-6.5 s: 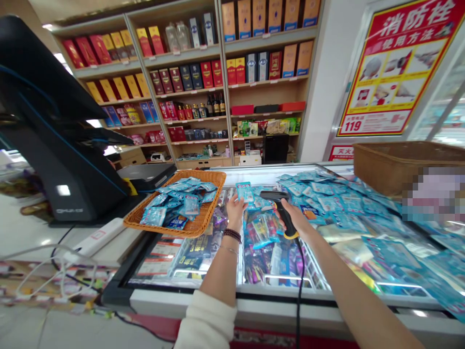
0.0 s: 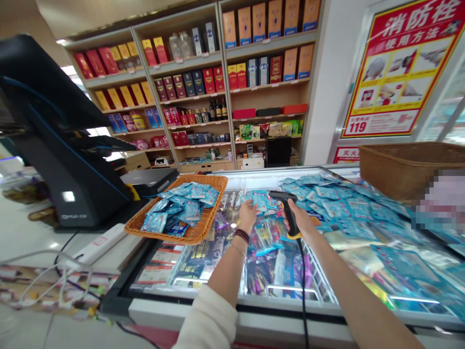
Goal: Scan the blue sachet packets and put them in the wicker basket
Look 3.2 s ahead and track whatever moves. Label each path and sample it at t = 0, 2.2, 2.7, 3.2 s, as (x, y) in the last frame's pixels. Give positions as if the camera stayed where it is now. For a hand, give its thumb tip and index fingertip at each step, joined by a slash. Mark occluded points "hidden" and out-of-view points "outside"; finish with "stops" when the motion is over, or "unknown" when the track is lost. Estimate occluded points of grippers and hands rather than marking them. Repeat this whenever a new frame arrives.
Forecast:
light blue sachet packet: (254, 201) (203, 192) hidden hidden
left hand: (259, 204)/(255, 202) (216, 190)/(206, 180) (244, 200)/(246, 191) (250, 202)/(246, 199)
right hand: (285, 198)/(284, 212) (276, 202)/(282, 215) (284, 198)/(282, 216) (277, 199)/(278, 213)

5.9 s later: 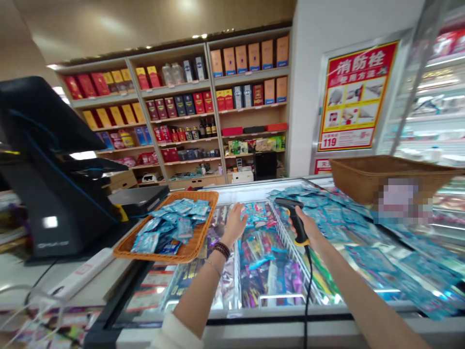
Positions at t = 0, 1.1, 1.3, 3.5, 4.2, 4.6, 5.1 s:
black and yellow barcode scanner: hidden (296, 218) (281, 217) (255, 218) (285, 213) (278, 218) (272, 219)
light blue sachet packet: hidden (271, 217) (256, 215) (180, 208) hidden hidden hidden
light blue sachet packet: hidden hidden hidden hidden (259, 217) (255, 213) (247, 209)
left hand: (245, 214)/(246, 203) (267, 223)/(268, 218) (255, 223)/(254, 216) (184, 206)/(177, 202) (263, 223)/(258, 213) (257, 218)/(252, 213) (249, 211)/(243, 212)

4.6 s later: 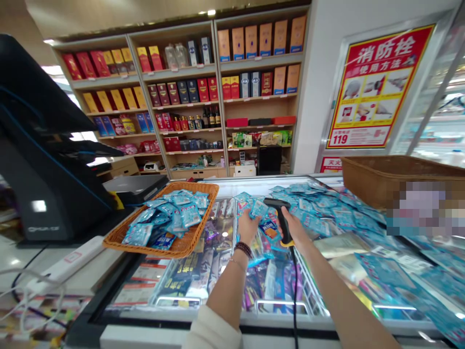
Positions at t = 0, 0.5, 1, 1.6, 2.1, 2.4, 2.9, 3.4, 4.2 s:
black and yellow barcode scanner: (281, 216) (275, 218) (273, 218) (273, 216) (277, 216) (279, 215) (290, 211) (277, 215) hidden
light blue sachet packet: (256, 209) (248, 204) (246, 204) (244, 203) (182, 197) (182, 200) hidden hidden hidden
blue sachet packet with orange print: (270, 230) (270, 230) (270, 230) (270, 230) (270, 230) (270, 230) (269, 222) (242, 211) (245, 208)
left hand: (258, 215)/(253, 209) (250, 207)/(244, 207) (248, 208)/(242, 208) (249, 206)/(241, 208) (187, 194)/(180, 193) (189, 200)/(182, 191) (272, 232)/(264, 219) (242, 217)/(248, 214) (240, 214)/(236, 207)

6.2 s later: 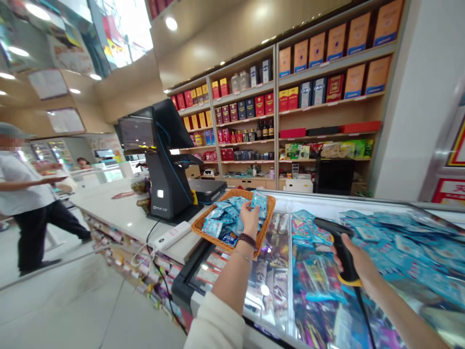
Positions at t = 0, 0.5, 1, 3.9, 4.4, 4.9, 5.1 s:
black and yellow barcode scanner: (341, 246) (355, 244) (419, 253) (347, 252) (350, 252) (361, 251) (366, 251)
light blue sachet packet: hidden hidden hidden (297, 222) (256, 204) hidden hidden
light blue sachet packet: hidden hidden hidden (326, 268) (326, 268) (326, 268) (336, 266)
left hand: (259, 204)/(253, 200) (261, 210)/(257, 200) (373, 254)/(366, 236) (302, 223)/(293, 224) (262, 202)/(256, 202) (299, 229)/(292, 217) (336, 275)/(328, 251)
right hand: (336, 233)/(338, 246) (347, 229)/(348, 245) (424, 239)/(406, 251) (341, 237)/(338, 249) (343, 237)/(351, 253) (358, 237)/(356, 254) (366, 236)/(359, 255)

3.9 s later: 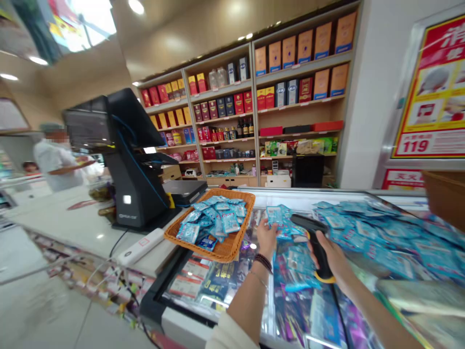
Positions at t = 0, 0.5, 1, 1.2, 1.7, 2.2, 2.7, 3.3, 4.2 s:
black and yellow barcode scanner: (317, 242) (319, 242) (329, 239) (332, 239) (326, 241) (317, 246) (316, 245) (321, 246) (328, 242)
light blue sachet packet: (274, 217) (234, 204) hidden hidden hidden hidden hidden hidden hidden
light blue sachet packet: (299, 258) (299, 258) (299, 258) (309, 257) (282, 222) (277, 217) (277, 216) (273, 218) hidden
left hand: (279, 218)/(270, 219) (240, 201)/(234, 201) (275, 225)/(269, 213) (309, 265)/(302, 243) (281, 219)/(279, 229) (277, 218)/(276, 223) (274, 218)/(275, 223) (274, 214)/(274, 223) (248, 199)/(242, 194)
right hand: (311, 229)/(310, 240) (313, 229)/(320, 243) (326, 227)/(325, 243) (332, 225)/(327, 243) (323, 227)/(320, 245) (314, 234)/(311, 244) (312, 235)/(306, 243) (310, 233)/(316, 249) (323, 229)/(322, 243)

